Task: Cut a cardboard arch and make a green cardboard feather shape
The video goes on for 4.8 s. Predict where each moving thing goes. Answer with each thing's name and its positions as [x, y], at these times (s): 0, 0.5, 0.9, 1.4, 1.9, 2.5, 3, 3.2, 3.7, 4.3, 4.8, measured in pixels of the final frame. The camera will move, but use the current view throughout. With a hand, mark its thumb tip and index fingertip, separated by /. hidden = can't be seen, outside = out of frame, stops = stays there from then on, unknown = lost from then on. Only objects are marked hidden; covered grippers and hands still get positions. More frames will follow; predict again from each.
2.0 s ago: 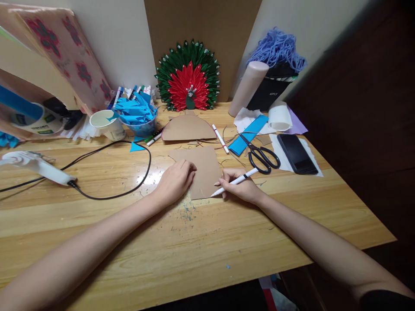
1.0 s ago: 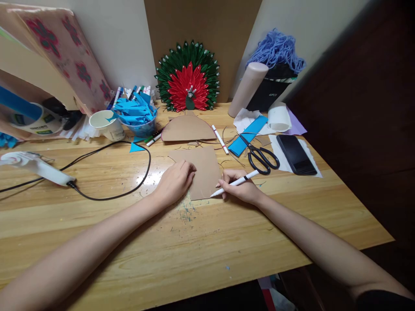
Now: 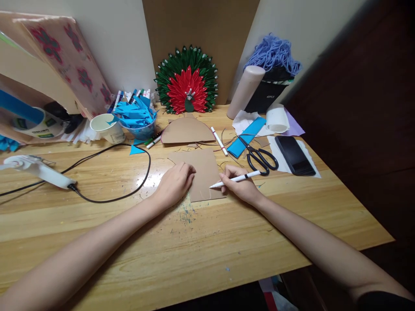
white marker with a black band: [235, 180] [235, 179] [234, 179] [233, 177] [227, 188] [225, 188] [228, 188] [229, 190] [232, 189] [235, 186] [235, 180]
right hand: [218, 175]/[228, 183] [218, 174]/[227, 183] [218, 172]/[227, 182] [217, 172]/[224, 179] [211, 189]/[215, 190] [211, 188]/[214, 189] [213, 193]/[217, 193] [214, 196]/[218, 195] [217, 195]/[223, 195] [219, 191]/[225, 190] [218, 180]/[226, 182]

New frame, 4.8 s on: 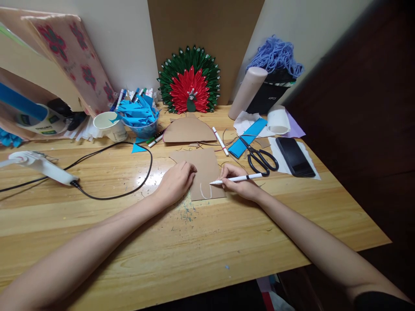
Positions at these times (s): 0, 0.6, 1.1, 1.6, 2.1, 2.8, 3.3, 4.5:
white marker with a black band: [236, 180] [226, 182] [226, 180] [225, 179] [227, 178] [230, 177] [231, 176] [234, 172]
right hand: [219, 180]/[227, 182] [207, 177]/[215, 181] [207, 177]/[216, 180] [206, 176]/[214, 182] [208, 174]/[216, 181] [212, 171]/[219, 179] [214, 170]/[222, 178] [217, 168]/[225, 175]

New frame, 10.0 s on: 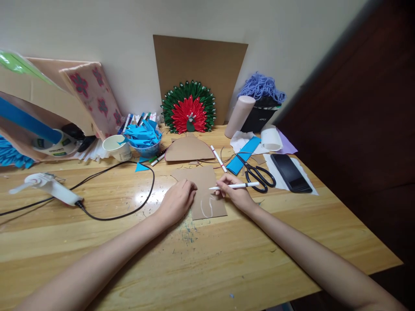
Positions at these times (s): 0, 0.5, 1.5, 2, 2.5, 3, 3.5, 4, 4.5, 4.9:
white marker with a black band: [234, 186] [232, 197] [233, 199] [234, 206] [229, 197] [226, 197] [228, 194] [231, 189] stops
right hand: [217, 183]/[220, 190] [212, 194]/[221, 203] [212, 200]/[224, 209] [211, 211]/[224, 216] [207, 193]/[213, 196] [205, 194]/[215, 200] [207, 190]/[218, 198] [212, 185]/[220, 194] [216, 189]/[223, 194] [218, 189]/[226, 194]

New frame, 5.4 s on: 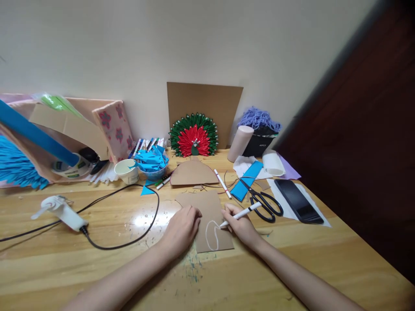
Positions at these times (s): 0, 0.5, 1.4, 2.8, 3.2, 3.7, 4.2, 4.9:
white marker with a black band: [240, 215] [237, 223] [240, 218] [240, 218] [241, 216] [235, 218] [237, 217] [234, 222]
right hand: [222, 211]/[231, 222] [218, 216]/[221, 216] [221, 217]/[232, 225] [222, 215]/[232, 223] [223, 214]/[232, 222] [215, 214]/[224, 224] [217, 212]/[227, 222] [214, 217]/[224, 226]

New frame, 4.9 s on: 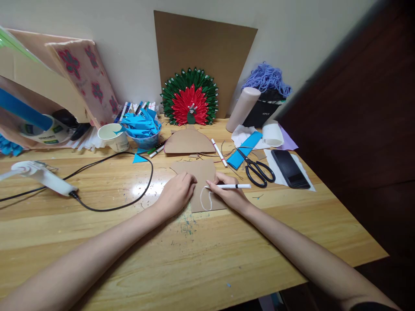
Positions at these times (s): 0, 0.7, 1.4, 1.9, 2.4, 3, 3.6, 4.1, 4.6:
white marker with a black band: [228, 187] [226, 193] [226, 198] [226, 195] [226, 195] [228, 193] [230, 189] [231, 185] [231, 185]
right hand: [208, 183]/[217, 190] [206, 190]/[214, 196] [204, 200]/[214, 203] [205, 199]/[215, 202] [209, 201]/[221, 204] [210, 198]/[223, 202] [212, 193]/[224, 197] [213, 185]/[223, 191] [213, 188]/[224, 192]

